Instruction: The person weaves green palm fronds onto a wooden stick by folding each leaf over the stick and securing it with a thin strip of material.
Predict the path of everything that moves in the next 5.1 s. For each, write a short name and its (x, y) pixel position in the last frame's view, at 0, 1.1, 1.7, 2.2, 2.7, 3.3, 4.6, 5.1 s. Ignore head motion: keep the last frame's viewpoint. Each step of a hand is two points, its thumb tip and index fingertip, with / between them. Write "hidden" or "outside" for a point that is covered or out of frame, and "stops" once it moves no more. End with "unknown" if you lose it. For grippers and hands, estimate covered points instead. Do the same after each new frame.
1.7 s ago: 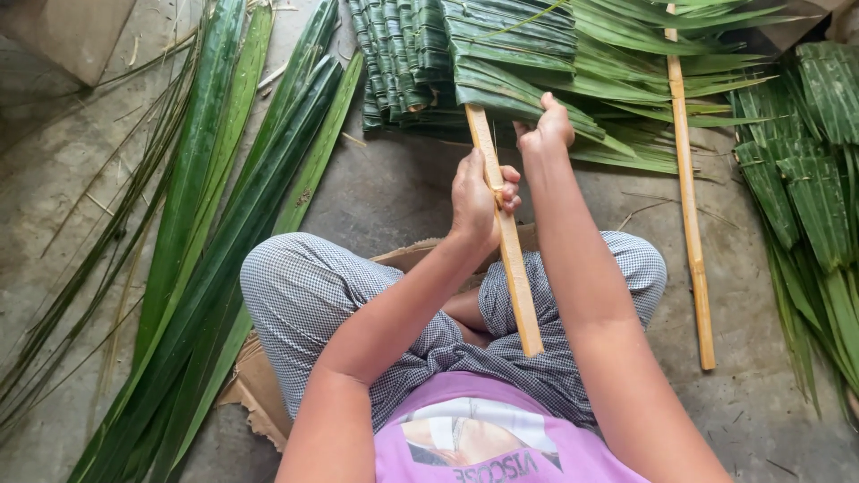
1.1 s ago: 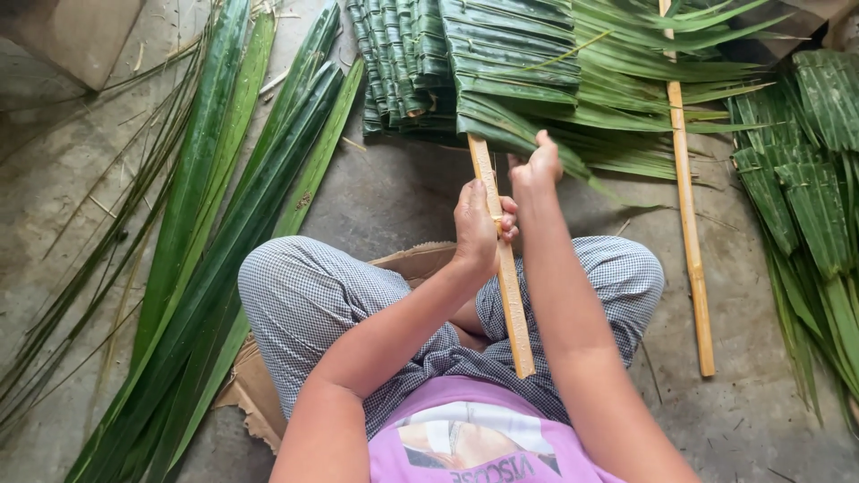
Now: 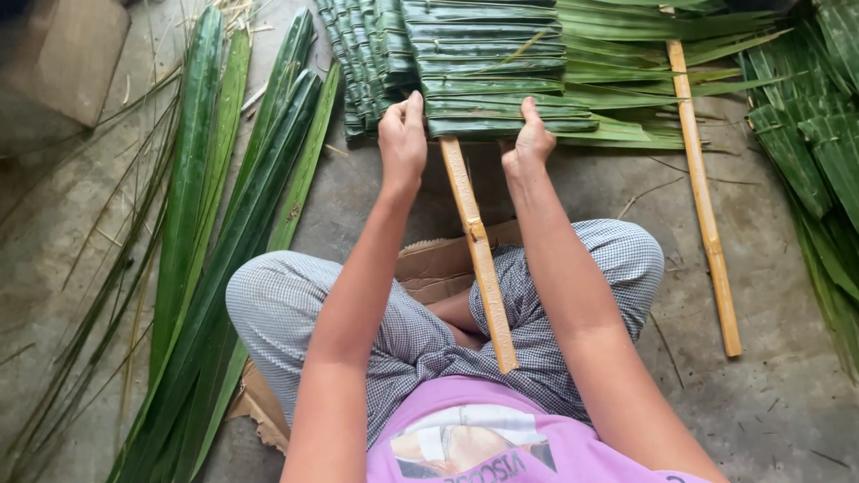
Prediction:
bamboo stick with woven leaf panel: (451, 150) (433, 153) (425, 148) (424, 150) (422, 153) (421, 153) (430, 151) (435, 148)
thin stitching strip: (523, 47) (523, 47) (453, 39) (448, 73) (444, 77) (445, 88) (444, 85) (415, 129)
left hand: (417, 96)/(416, 109) (418, 82)/(405, 97) outside (439, 69)/(437, 75) (434, 73)/(428, 78) (434, 80)/(431, 84) (433, 112)/(434, 113) (406, 133)/(416, 124)
right hand: (528, 101)/(532, 113) (443, 95)/(448, 113) (439, 94)/(439, 104) (438, 96)/(439, 107) (437, 97)/(436, 102) (437, 101)/(438, 102) (445, 96)/(445, 96) (452, 92)/(449, 103)

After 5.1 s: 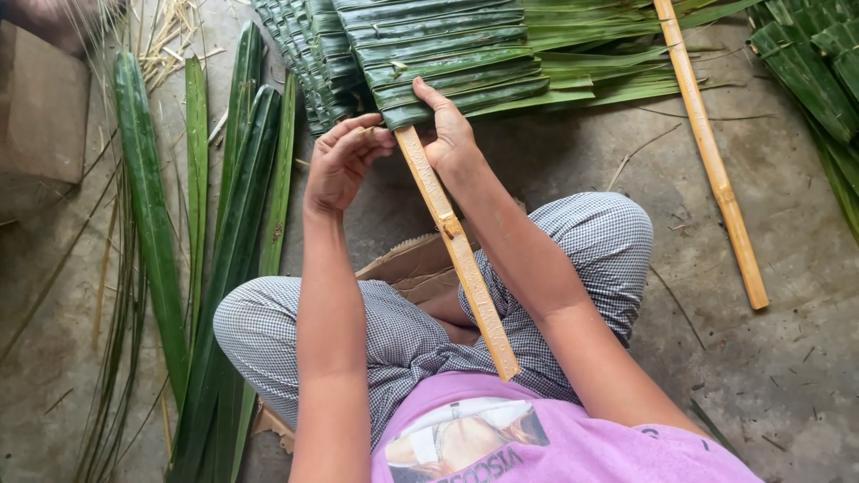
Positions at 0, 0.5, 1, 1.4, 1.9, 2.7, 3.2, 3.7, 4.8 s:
bamboo stick with woven leaf panel: (409, 140) (412, 143) (416, 139) (413, 137) (413, 141) (414, 166) (420, 193) (397, 145) (403, 133)
thin stitching strip: (376, 129) (387, 127) (388, 115) (385, 114) (385, 119) (387, 78) (388, 81) (401, 128) (357, 39)
left hand: (370, 133)/(380, 121) (391, 128)/(393, 135) (399, 119)/(398, 125) (404, 114)/(405, 121) (406, 118)/(406, 123) (408, 84)/(404, 92) (396, 85)/(405, 96) (430, 142)/(435, 140) (356, 160)/(346, 142)
right hand: (415, 78)/(415, 89) (414, 82)/(419, 90) (419, 78)/(423, 85) (414, 79)/(421, 86) (415, 85)/(422, 92) (406, 91)/(411, 92) (406, 85)/(388, 116) (401, 81)/(384, 113) (420, 75)/(379, 114)

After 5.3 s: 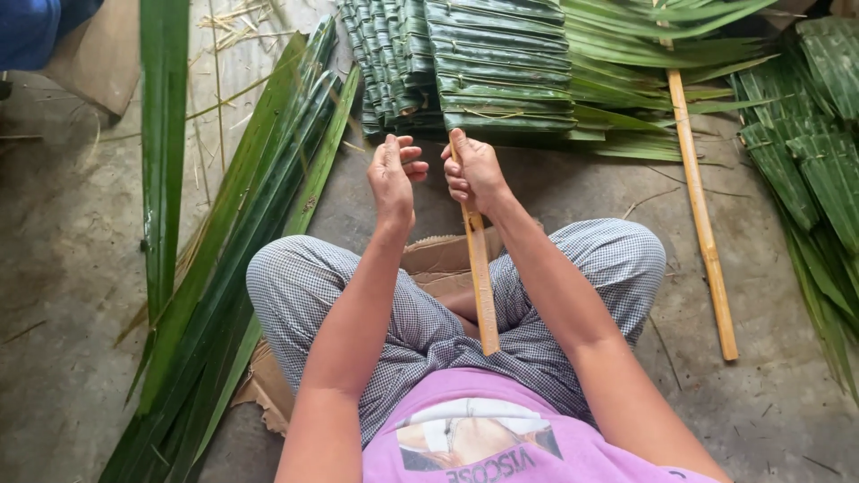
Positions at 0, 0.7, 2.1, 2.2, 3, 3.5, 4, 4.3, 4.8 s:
bamboo stick with woven leaf panel: (459, 148) (435, 113) (417, 107) (417, 107) (425, 106) stops
folded green palm leaf: (510, 115) (487, 76) (485, 82) stops
left hand: (386, 136)/(409, 139) (353, 120)/(370, 119) (334, 147)/(309, 129) (349, 154)/(331, 136) (390, 211)/(382, 194) (345, 181)/(336, 174) (269, 174)/(259, 164) (269, 174)/(260, 167) (313, 173)/(310, 172)
right hand: (457, 123)/(442, 152) (429, 78)/(419, 102) (498, 126)/(489, 142) (481, 130)/(474, 154) (435, 191)/(436, 209) (447, 222)/(439, 221) (479, 179)/(469, 171) (485, 168)/(477, 161) (483, 164)/(475, 156)

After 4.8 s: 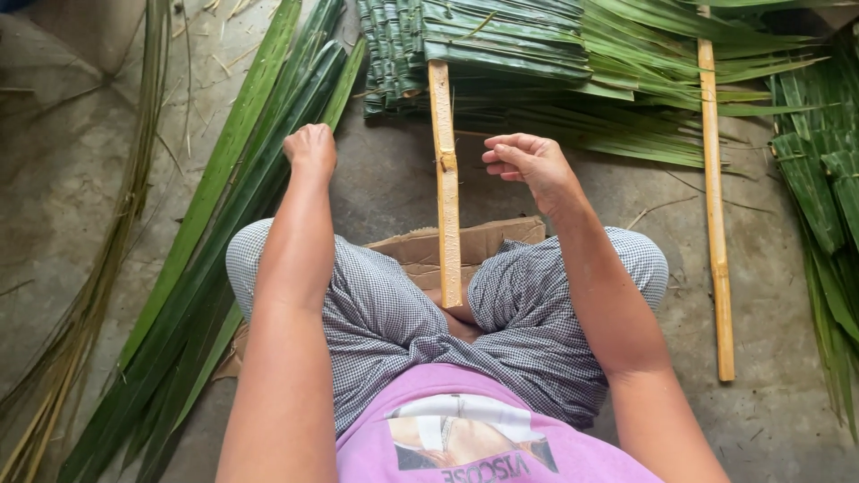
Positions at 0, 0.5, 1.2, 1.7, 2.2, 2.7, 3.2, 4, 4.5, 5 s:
pair of long green palm leaves: (255, 195) (256, 192) (228, 216) (238, 202) (238, 201) (278, 126) (297, 122) (287, 90) (340, 66) (432, 24)
left hand: (320, 143)/(317, 141) (319, 140)/(320, 141) (282, 123)/(267, 122) (288, 146)/(261, 123) (276, 129)/(273, 121) (282, 93)/(266, 80) (314, 96)/(299, 63) (292, 82)/(280, 47) unknown
right hand: (495, 148)/(488, 139) (497, 146)/(490, 137) (500, 144)/(493, 135) (501, 143)/(495, 135) (500, 145)/(494, 135) (501, 143)/(492, 140) (504, 147)/(497, 143) (487, 169)/(527, 119) (481, 154)/(497, 110) (490, 132)/(483, 99)

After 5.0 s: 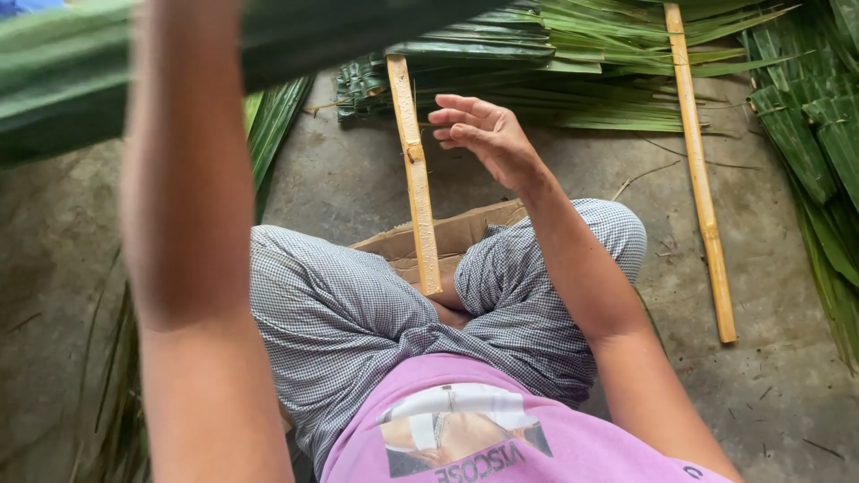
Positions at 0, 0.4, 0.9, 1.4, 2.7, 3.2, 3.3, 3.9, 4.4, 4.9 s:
pair of long green palm leaves: (262, 40) (372, 130) (385, 128) (381, 133) (332, 114) (339, 108) (339, 107) (338, 104) (320, 109) (330, 103)
left hand: (409, 28)/outside (400, 121)/(419, 92) (396, 117)/(403, 85) (401, 117)/(411, 82) (414, 127)/(404, 89) (415, 121)/(410, 84) (415, 120)/(410, 82) (421, 119)/(414, 79) (388, 99)/(380, 83) (414, 91)/(409, 78)
right hand: (450, 130)/(441, 97) (458, 92)/(452, 111) (465, 103)/(460, 109) (474, 90)/(466, 107) (502, 82)/(481, 106) (474, 80)/(462, 105) (473, 76)/(461, 101) (462, 75)/(459, 97) (462, 78)/(462, 99) (450, 75)/(447, 99)

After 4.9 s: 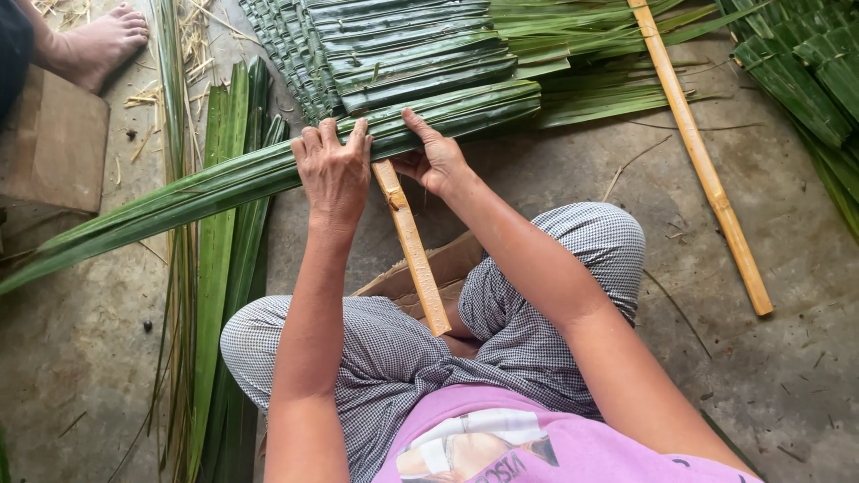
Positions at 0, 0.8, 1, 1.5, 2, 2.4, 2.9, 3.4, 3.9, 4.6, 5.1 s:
bamboo stick with woven leaf panel: (358, 115) (358, 115) (358, 115) (358, 115) (358, 115) (358, 115) (358, 115) (358, 115) (358, 115) (386, 159) (383, 156)
pair of long green palm leaves: (293, 164) (316, 173) (320, 177) (383, 143) (423, 121) (439, 115) (451, 112) (449, 112) (450, 111) (442, 126) (446, 122)
left hand: (368, 134)/(361, 124) (360, 135)/(335, 148) (381, 132)/(346, 153) (378, 131)/(369, 142) (380, 118)/(370, 125) (380, 112)/(370, 119) (383, 113)/(374, 120) (377, 104)/(374, 116) (377, 103)/(375, 114) (355, 125)/(375, 124) (362, 146)/(394, 158)
right hand: (403, 107)/(410, 128) (391, 114)/(402, 128) (393, 121)/(405, 135) (394, 125)/(407, 137) (406, 112)/(407, 168) (436, 101)/(445, 122) (464, 84)/(465, 115) (464, 88)/(468, 109) (458, 94)/(466, 99) (464, 112)/(479, 130) (463, 108)/(475, 127)

